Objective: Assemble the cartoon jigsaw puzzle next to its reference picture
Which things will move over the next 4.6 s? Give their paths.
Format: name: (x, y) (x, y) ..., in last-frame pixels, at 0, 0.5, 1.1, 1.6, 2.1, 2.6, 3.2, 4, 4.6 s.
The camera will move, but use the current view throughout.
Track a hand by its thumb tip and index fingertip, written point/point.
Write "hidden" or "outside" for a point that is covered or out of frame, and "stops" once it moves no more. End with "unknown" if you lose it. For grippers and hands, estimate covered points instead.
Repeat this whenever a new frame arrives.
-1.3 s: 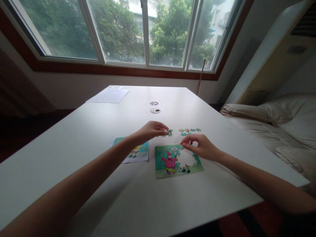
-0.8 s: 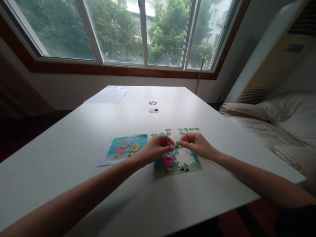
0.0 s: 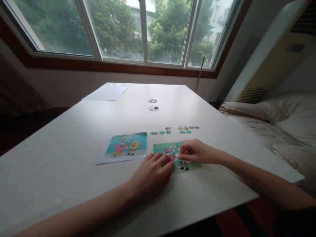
green patterned jigsaw piece: (192, 128) (192, 128) (192, 128) (192, 128) (192, 128) (192, 128) (192, 128) (186, 160) (185, 158)
left hand: (170, 170)/(175, 166) (168, 173)/(178, 166) (167, 173)/(178, 166) (166, 172)/(178, 164) (167, 172)/(179, 166) (169, 172)/(178, 165) (169, 172)/(178, 164) (184, 183)/(187, 169) (184, 183)/(188, 169)
right hand: (181, 158)/(184, 159) (180, 159)/(184, 158) (179, 156)/(185, 155) (178, 158)/(184, 157) (197, 126)/(198, 127) (197, 126)/(194, 125) (192, 128)/(193, 128) (188, 160)/(185, 159) (186, 160)/(186, 157)

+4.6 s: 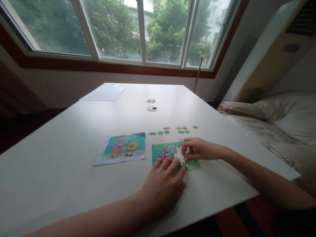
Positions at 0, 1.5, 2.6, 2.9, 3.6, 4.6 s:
green and yellow jigsaw piece: (196, 127) (176, 153) (178, 153) (175, 156) stops
left hand: (184, 183)/(187, 169) (169, 160)/(172, 159) (169, 162)/(175, 157) (168, 160)/(171, 159) (168, 165)/(171, 160) (170, 165)/(174, 160)
right hand: (185, 160)/(184, 157) (176, 153)/(177, 153) (178, 153)/(179, 151) (195, 163)/(183, 140) (193, 168)/(182, 142) (170, 129)/(169, 127)

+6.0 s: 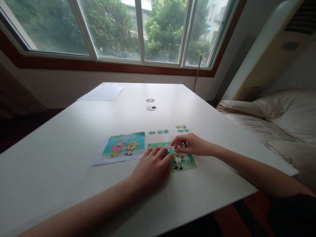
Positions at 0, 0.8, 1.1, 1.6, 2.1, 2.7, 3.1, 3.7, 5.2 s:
yellow and red jigsaw piece: (183, 126) (183, 126) (183, 126) (183, 126) (183, 126) (190, 125) (190, 126) (193, 129) (179, 157)
left hand: (170, 164)/(173, 158) (169, 164)/(174, 157) (169, 165)/(174, 158) (169, 164)/(174, 158) (169, 165)/(174, 159) (168, 164)/(174, 159) (170, 164)/(174, 158) (171, 167)/(175, 165) (169, 167)/(179, 162)
right hand: (177, 151)/(172, 147) (175, 152)/(174, 150) (176, 152)/(177, 153) (176, 156)/(176, 155) (188, 124)/(184, 124) (189, 124)/(192, 125) (192, 128)/(189, 126) (194, 132)/(192, 128) (180, 158)/(180, 155)

